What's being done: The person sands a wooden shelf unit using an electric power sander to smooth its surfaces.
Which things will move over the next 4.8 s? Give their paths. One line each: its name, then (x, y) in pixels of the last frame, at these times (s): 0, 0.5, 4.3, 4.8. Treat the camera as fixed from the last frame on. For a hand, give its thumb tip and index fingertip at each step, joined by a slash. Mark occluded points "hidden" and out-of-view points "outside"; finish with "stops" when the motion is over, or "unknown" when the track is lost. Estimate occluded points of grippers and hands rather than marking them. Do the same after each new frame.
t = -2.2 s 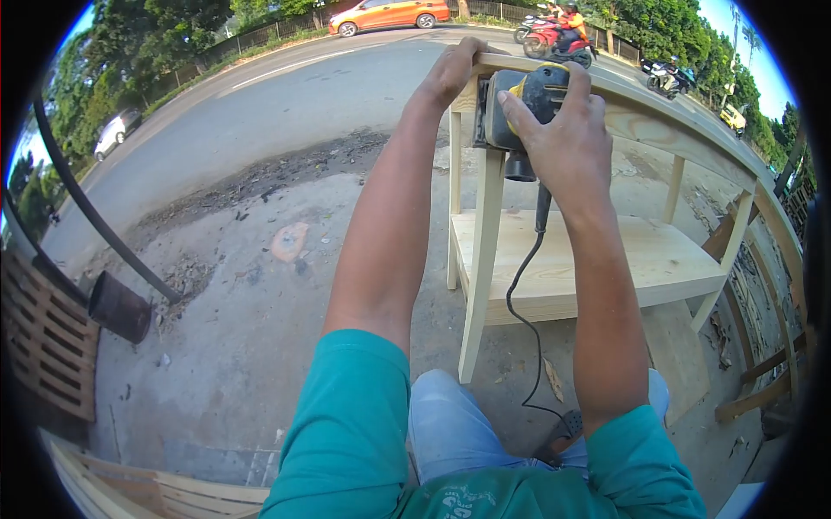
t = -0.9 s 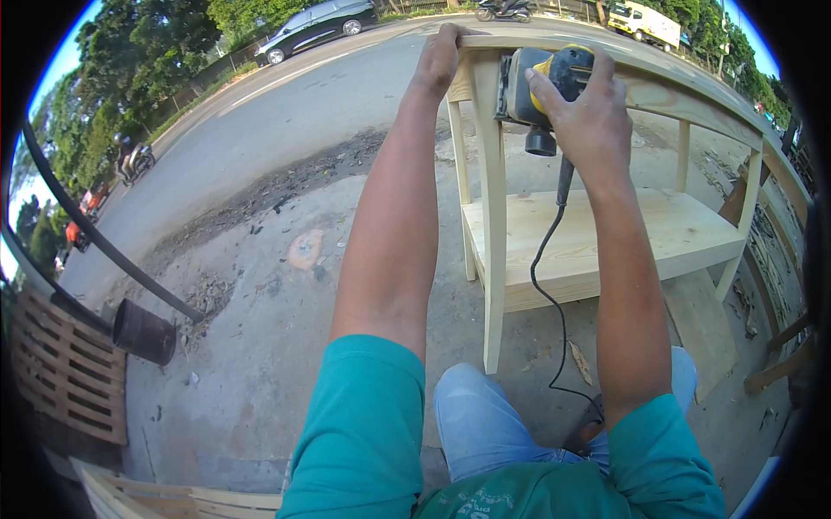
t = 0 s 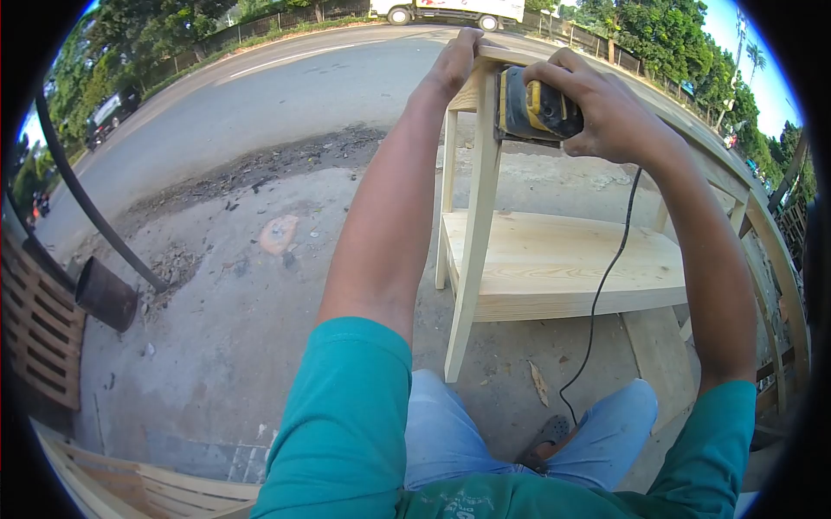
yellow and black electric sander: (535, 106) (509, 102) hidden hidden
right hand: (566, 144)/(526, 77) (545, 130)/(497, 61) unknown

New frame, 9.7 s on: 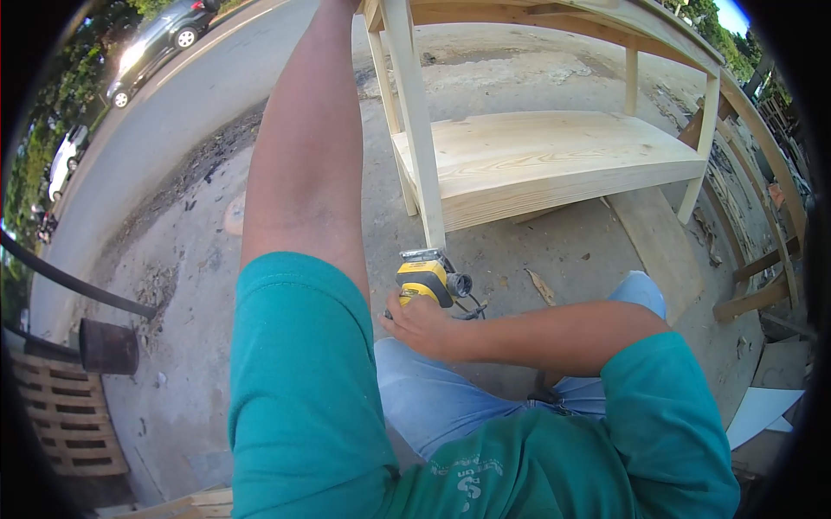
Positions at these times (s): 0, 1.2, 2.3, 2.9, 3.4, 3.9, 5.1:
yellow and black electric sander: (426, 282) hidden (476, 234) (497, 241) (579, 194) (581, 225) (508, 238)

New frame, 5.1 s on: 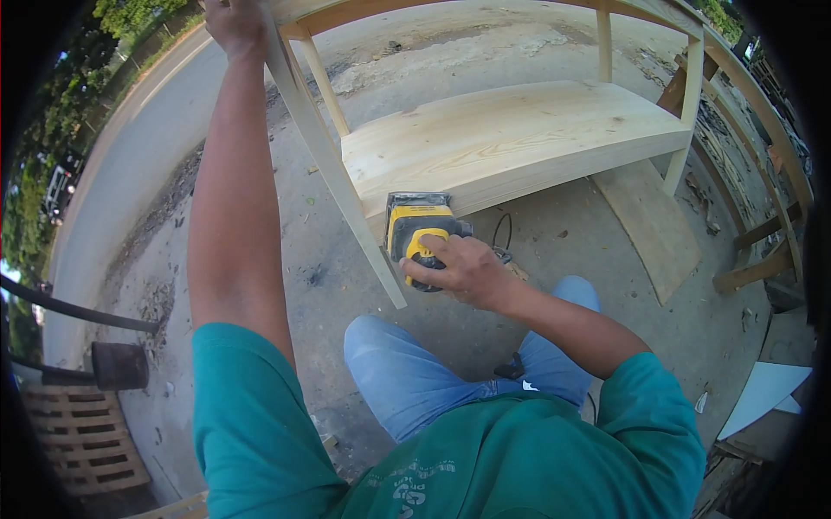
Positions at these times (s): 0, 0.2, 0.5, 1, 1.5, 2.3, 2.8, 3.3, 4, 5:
yellow and black electric sander: (421, 236) (442, 244) (565, 197) (534, 220) (532, 199) (639, 144) (451, 178) (384, 219) (442, 159) (358, 103)
left hand: outside outside outside outside outside outside outside outside outside/(233, 9) (200, 27)/(229, 23)
right hand: (439, 276)/(408, 267) (458, 279)/(431, 271) (570, 224)/(592, 200) (532, 232)/(556, 233) (522, 219)/(568, 203) (638, 135)/(654, 107) (462, 182)/(440, 128) (406, 233)/(361, 194) (434, 155)/(434, 108) (372, 61)/(375, 87)

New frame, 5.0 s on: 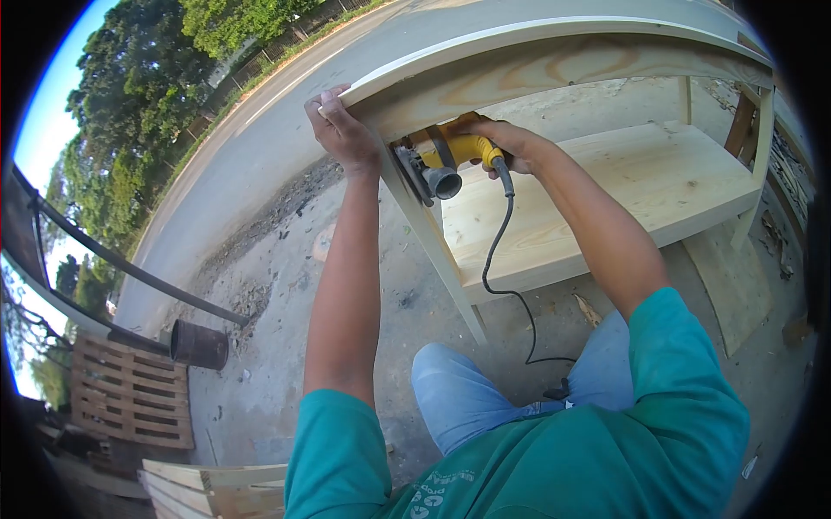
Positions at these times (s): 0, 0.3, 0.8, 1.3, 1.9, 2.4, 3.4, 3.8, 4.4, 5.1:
yellow and black electric sander: (444, 156) (447, 159) (474, 227) (461, 203) (444, 161) (436, 150) (466, 239) (470, 247) (472, 224) (454, 179)
left hand: (321, 95)/(342, 91) (319, 92)/(341, 89) (322, 82)/(340, 91) (322, 78)/(339, 87) (323, 87)/(339, 93) (322, 87)/(340, 92) (323, 70)/(336, 70) (317, 73)/(333, 69) (318, 76)/(336, 72) (316, 79)/(329, 69)
right hand: (451, 125)/(457, 142) (451, 129)/(452, 148) (483, 210)/(485, 216) (478, 181)/(488, 186) (459, 136)/(460, 147) (450, 121)/(453, 131) (474, 240)/(509, 221) (479, 245)/(509, 231) (484, 209)/(494, 205) (468, 163)/(483, 161)

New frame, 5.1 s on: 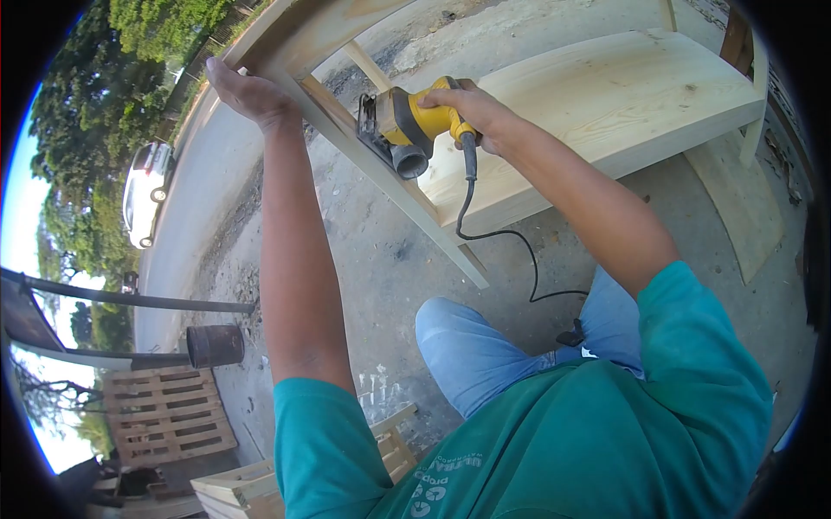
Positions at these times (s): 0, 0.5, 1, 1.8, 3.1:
yellow and black electric sander: (408, 123) (377, 89) (437, 168) (489, 240) (487, 237)
left hand: (209, 66)/(227, 46) (211, 61)/(234, 52) (218, 46)/(240, 45) (230, 28)/(238, 24) (230, 31)/(236, 20)
right hand: (419, 102)/(442, 95) (385, 69)/(403, 65) (451, 158)/(467, 137) (501, 236)/(511, 208) (499, 234)/(509, 207)

